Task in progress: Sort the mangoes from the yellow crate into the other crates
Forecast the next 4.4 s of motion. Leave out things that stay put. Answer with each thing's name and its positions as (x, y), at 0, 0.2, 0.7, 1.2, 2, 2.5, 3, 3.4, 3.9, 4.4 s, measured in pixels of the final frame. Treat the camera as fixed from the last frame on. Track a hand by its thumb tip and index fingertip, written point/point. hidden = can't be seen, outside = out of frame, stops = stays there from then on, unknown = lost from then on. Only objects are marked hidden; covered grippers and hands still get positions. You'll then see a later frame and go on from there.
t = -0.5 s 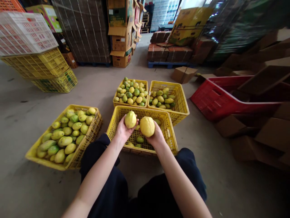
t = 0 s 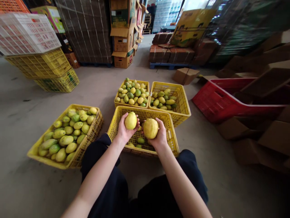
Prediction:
small yellow-green mango: (131, 121) (132, 122) (132, 121) (131, 121) (128, 119) (133, 117) (133, 115) (131, 114) (129, 116) (130, 118)
large yellow mango: (150, 128) (151, 129) (149, 127) (149, 124) (150, 123) (150, 120) (150, 118) (149, 119) stops
left hand: (128, 113)/(136, 115) (129, 115)/(138, 115) (129, 116)/(136, 114) (128, 116)/(135, 115) (123, 115)/(130, 116) (140, 123)/(132, 113) (137, 119)/(131, 112) (126, 113)/(131, 112) (125, 111)/(133, 113) (129, 115)/(134, 113)
right hand: (155, 118)/(149, 120) (155, 120)/(150, 121) (156, 119)/(149, 119) (154, 120)/(149, 118) (155, 119)/(149, 120) (144, 124)/(154, 115) (146, 122)/(153, 114) (155, 119)/(152, 116) (159, 116)/(150, 116) (157, 116)/(150, 117)

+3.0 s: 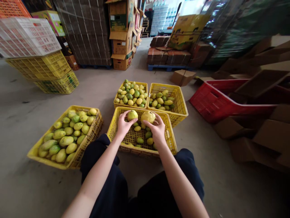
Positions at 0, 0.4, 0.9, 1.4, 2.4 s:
left hand: (137, 119)/(131, 112) (126, 112)/(130, 112) (125, 111)/(132, 113) (129, 115)/(133, 113) (129, 113)/(127, 112)
right hand: (145, 121)/(152, 114) (153, 118)/(150, 116) (157, 116)/(149, 115) (155, 116)/(149, 117) (148, 117)/(152, 117)

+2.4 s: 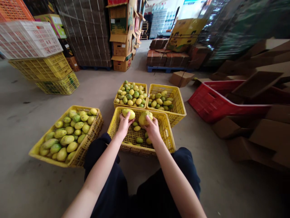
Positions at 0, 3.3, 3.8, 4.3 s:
large yellow mango: (145, 118) (181, 135) (164, 112) hidden
left hand: (129, 111)/(127, 111) (140, 123)/(139, 122) (131, 134)/(130, 132) (129, 126)/(128, 123)
right hand: (147, 116)/(151, 116) (184, 128)/(179, 129) (171, 109)/(168, 111) (147, 133)/(148, 134)

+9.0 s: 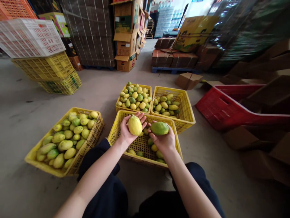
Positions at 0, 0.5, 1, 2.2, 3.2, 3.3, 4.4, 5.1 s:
green mango: (159, 128) (155, 128) (154, 130) (155, 129) (156, 130) (155, 130) hidden (138, 129)
long bright yellow mango: (135, 125) (132, 123) (132, 123) (134, 123) (136, 125) (136, 125) (145, 132) (164, 133)
right hand: (164, 122)/(155, 121) (160, 121)/(152, 126) (157, 122)/(152, 123) (160, 120)/(153, 120) (157, 122)/(154, 120) (157, 122)/(153, 121) (140, 138)/(147, 123) (167, 122)/(159, 124)

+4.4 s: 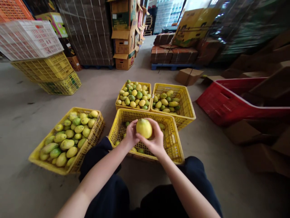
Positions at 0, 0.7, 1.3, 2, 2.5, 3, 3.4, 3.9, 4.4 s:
green mango: hidden (137, 126) (135, 123) (134, 122) (134, 120) (131, 122) (132, 124) (132, 123) (145, 121)
long bright yellow mango: (144, 128) (163, 129) (158, 129) (156, 131) (154, 129) (154, 132) (155, 134) (153, 125) (157, 125)
right hand: (139, 135)/(145, 120) (166, 118)/(158, 120) (162, 120)/(157, 119) (157, 121)/(155, 123) (156, 122)/(150, 120) (157, 120)/(151, 122) (157, 123)/(152, 126) (156, 122)/(151, 116) (165, 120)/(160, 114)

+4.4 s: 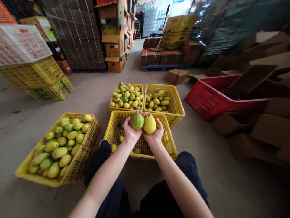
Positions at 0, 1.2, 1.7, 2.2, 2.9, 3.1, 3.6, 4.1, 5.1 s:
green mango: (137, 121) (118, 111) hidden hidden hidden hidden hidden hidden hidden
long bright yellow mango: (150, 124) (181, 143) (180, 147) (179, 151) (163, 103) stops
left hand: (132, 117)/(136, 111) (119, 107)/(119, 107) (129, 87)/(127, 86) (121, 114)/(121, 110) (125, 146)/(124, 141) (126, 144)/(125, 140) (122, 148)/(121, 143) unknown
right hand: (155, 118)/(151, 113) (191, 131)/(188, 124) unknown

